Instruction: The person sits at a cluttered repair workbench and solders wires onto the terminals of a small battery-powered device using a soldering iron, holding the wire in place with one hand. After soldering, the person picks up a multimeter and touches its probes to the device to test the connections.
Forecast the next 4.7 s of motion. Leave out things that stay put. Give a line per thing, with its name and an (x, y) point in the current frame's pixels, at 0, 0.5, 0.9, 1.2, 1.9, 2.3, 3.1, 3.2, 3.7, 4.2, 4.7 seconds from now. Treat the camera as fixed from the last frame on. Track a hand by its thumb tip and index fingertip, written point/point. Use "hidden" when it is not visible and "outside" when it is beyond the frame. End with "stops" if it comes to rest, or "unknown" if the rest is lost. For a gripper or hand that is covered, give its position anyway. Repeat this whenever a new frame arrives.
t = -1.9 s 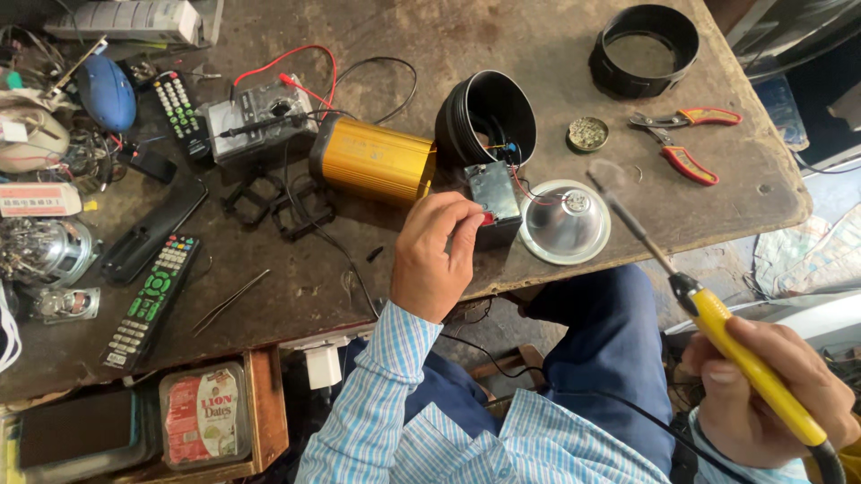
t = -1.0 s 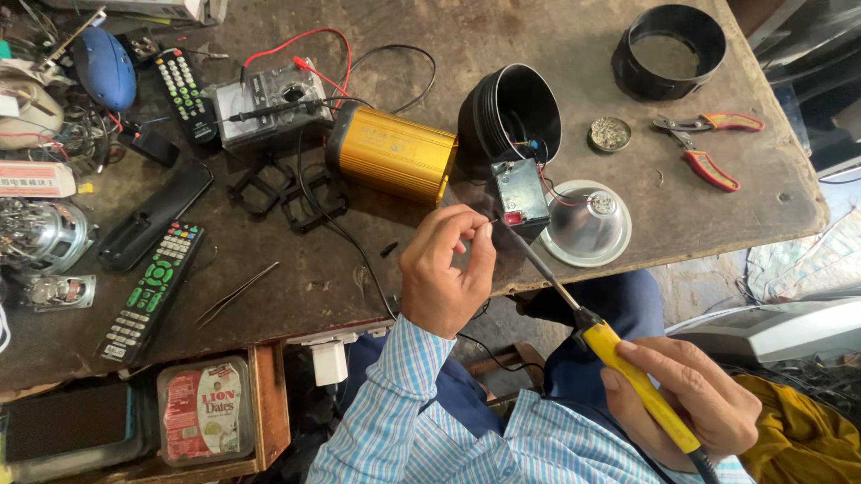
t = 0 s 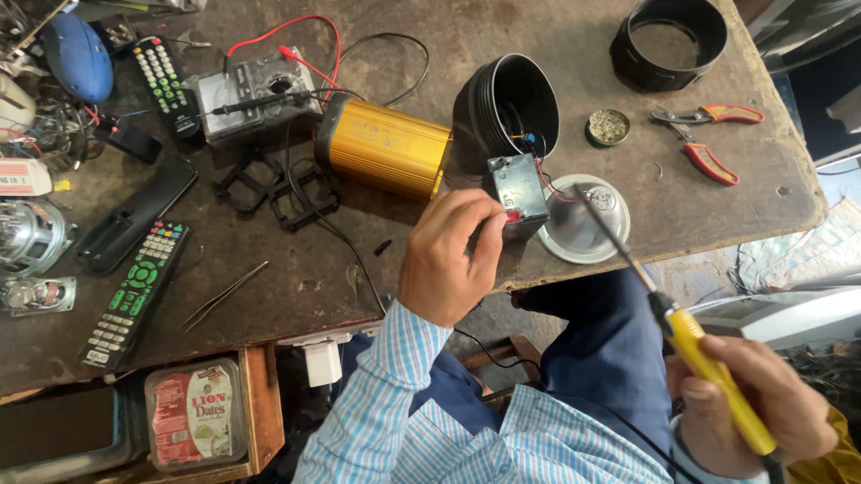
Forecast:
yellow soldering iron: (685, 331) (750, 320) (724, 299) (704, 293) (677, 274) (681, 258) (683, 215) (678, 219) (738, 196) (798, 201) outside
left hand: (499, 216)/(494, 213) (510, 215)/(506, 207) (517, 211)/(511, 205) (516, 217)/(513, 211) (519, 214)/(512, 210) (519, 216)/(512, 212) (520, 218)/(513, 213) (517, 217)/(512, 213) (519, 211)/(513, 206) stops
right hand: (688, 363)/(718, 337) (793, 378)/(801, 339) (777, 330)/(776, 306) (754, 317)/(752, 297) (729, 293)/(724, 254) (735, 278)/(712, 253) (736, 223)/(715, 212) (725, 227)/(701, 215) (772, 212)/(759, 195) (783, 205)/(777, 215) (827, 238)/(805, 223)

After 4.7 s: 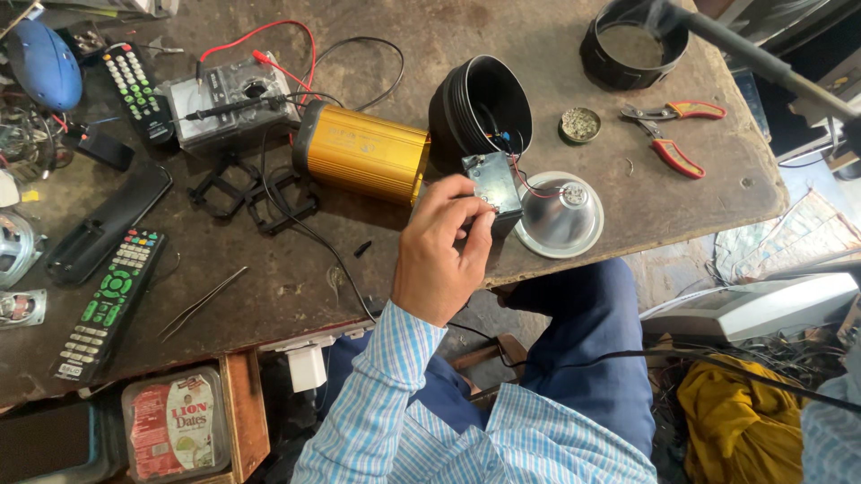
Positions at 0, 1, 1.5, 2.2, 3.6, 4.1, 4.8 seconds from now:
yellow soldering iron: (827, 102) (653, 342) hidden hidden hidden hidden hidden
grey analog multimeter: (230, 102) (230, 102) (230, 102) (230, 102) (230, 102) (230, 102) (239, 117)
left hand: (493, 211)/(487, 201) (436, 242)/(411, 286) (442, 249)/(422, 289) (453, 260)/(440, 286) (452, 267)/(438, 291) (410, 240)/(391, 278) (225, 177)/(242, 58)
right hand: (785, 230)/(765, 217) (628, 350)/(639, 320) (508, 251)/(507, 238) (534, 297)/(538, 282) (557, 296)/(566, 300) (631, 200)/(650, 236) (641, 213)/(655, 246)

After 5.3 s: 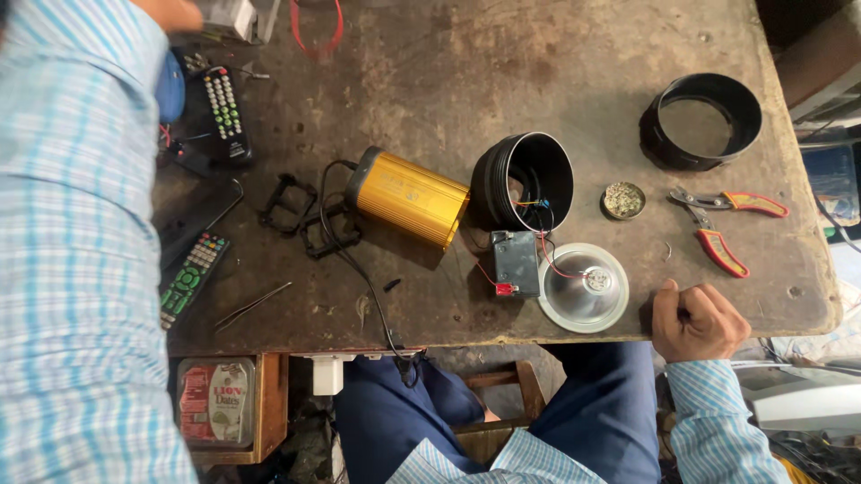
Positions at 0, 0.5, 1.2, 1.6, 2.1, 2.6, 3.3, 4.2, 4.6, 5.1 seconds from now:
grey analog multimeter: (299, 158) (255, 233) (574, 470) (536, 453) (436, 328) (430, 311) (437, 319) stops
test probe with black lead: hidden hidden hidden hidden (426, 335) (391, 321) hidden (436, 378) (398, 290) (476, 183)
test probe with red lead: hidden hidden hidden hidden hidden hidden hidden (732, 454) (702, 427) (639, 396)
right hand: (670, 280)/(683, 319) (661, 264)/(676, 299) outside/(576, 400) (582, 481)/(534, 384) (469, 347)/(452, 299) (466, 325)/(464, 299) outside/(590, 459) (759, 475)/(744, 433) (692, 450)/(700, 411) (646, 404)/(639, 377)

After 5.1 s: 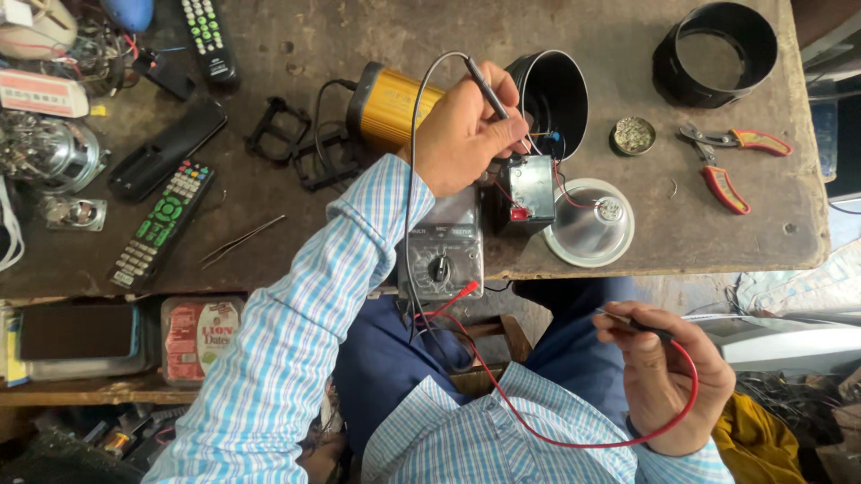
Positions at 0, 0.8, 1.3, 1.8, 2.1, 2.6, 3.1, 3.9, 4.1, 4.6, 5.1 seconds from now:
test probe with black lead: (491, 97) (497, 100) (503, 98) (507, 95) (510, 93) (526, 116) (576, 368) (574, 360) (577, 359) (572, 356) (555, 349)
test probe with red lead: (638, 325) (586, 222) (568, 217) (559, 214) (558, 214) (594, 228) (587, 371) (583, 359) (586, 358) (581, 355) (566, 350)
left hand: (523, 121)/(512, 105) (527, 132)/(514, 120) (533, 131)/(518, 119) (536, 130)/(522, 118) (537, 128)/(522, 116) (551, 150)/(535, 134) (530, 382)/(533, 368) (441, 263)/(425, 245) (444, 266)/(426, 242) (447, 271)/(426, 252) (433, 261)/(439, 254)
right hand: (645, 332)/(639, 308) (578, 227)/(595, 210) (557, 217)/(577, 203) (549, 216)/(561, 199) (548, 211)/(559, 198) (583, 235)/(598, 224) (577, 378)/(572, 356) (586, 363)/(579, 346) (587, 365)/(581, 347) (579, 357)/(575, 341) (567, 353)/(562, 335)

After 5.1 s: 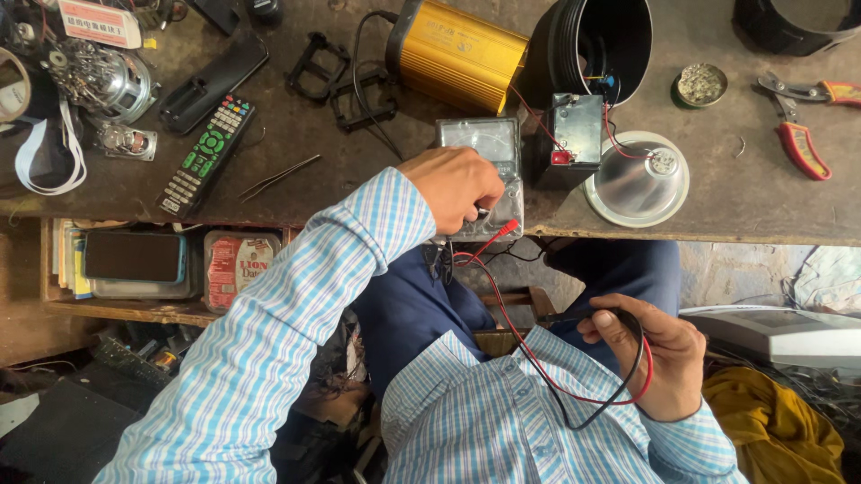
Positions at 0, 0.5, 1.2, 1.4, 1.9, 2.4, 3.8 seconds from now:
test probe with black lead: (587, 313) (608, 295) (611, 263) (603, 267) (500, 42) (545, 30) (567, 24)
test probe with red lead: (599, 315) (623, 296) (634, 267) (639, 274) (714, 301) (700, 301) (616, 174)
left hand: (467, 215)/(474, 207) (557, 320)/(559, 267) (571, 281)/(555, 208) (562, 287)/(570, 231) (526, 69)/(530, 69) (566, 64)/(562, 48) (585, 58)/(579, 48)
right hand: (600, 317)/(596, 300) (646, 302)/(633, 285) (666, 265)/(672, 253) (643, 271)/(650, 256) (685, 285)/(676, 255) (693, 291)/(657, 317) (610, 178)/(645, 169)

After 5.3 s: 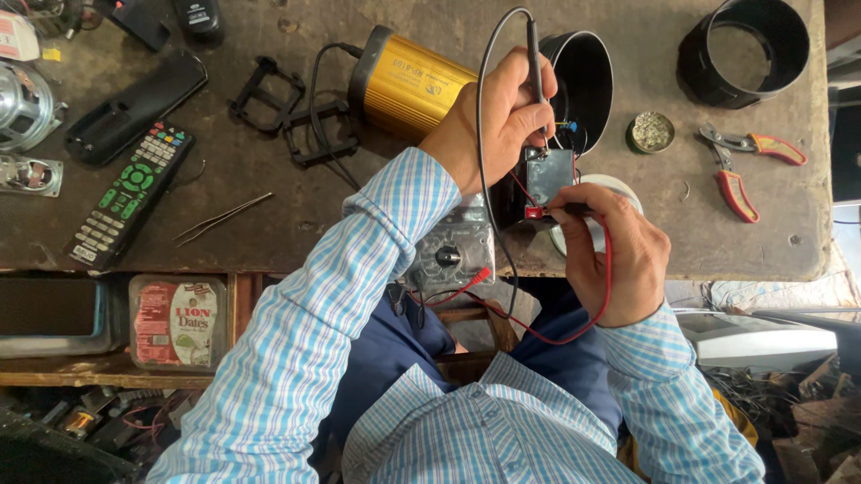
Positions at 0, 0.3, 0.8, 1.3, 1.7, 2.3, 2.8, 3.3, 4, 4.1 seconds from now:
test probe with black lead: (535, 67) (537, 63) (540, 61) (537, 60) (480, 109) (567, 378) (556, 371) (566, 299) (629, 165) (643, 168)
test probe with red lead: (573, 210) (570, 207) (569, 205) (568, 203) (647, 262) (591, 362) (600, 373) (705, 290) (658, 256) (673, 256)
left hand: (552, 108)/(546, 94) (550, 103)/(547, 90) (550, 102)/(544, 89) (548, 100)/(545, 88) (512, 138)/(505, 127) (548, 394)/(555, 370) (548, 372)/(558, 355) (581, 278)/(584, 268) (636, 183)/(642, 152) (641, 194)/(647, 161)
right hand: (558, 210)/(568, 192) (558, 210)/(564, 190) (556, 209)/(560, 185) (555, 206)/(556, 181) (622, 272)/(644, 250) (573, 384)/(580, 355) (578, 388)/(584, 363) (686, 289)/(710, 280) (648, 260)/(661, 243) (658, 258)/(673, 242)

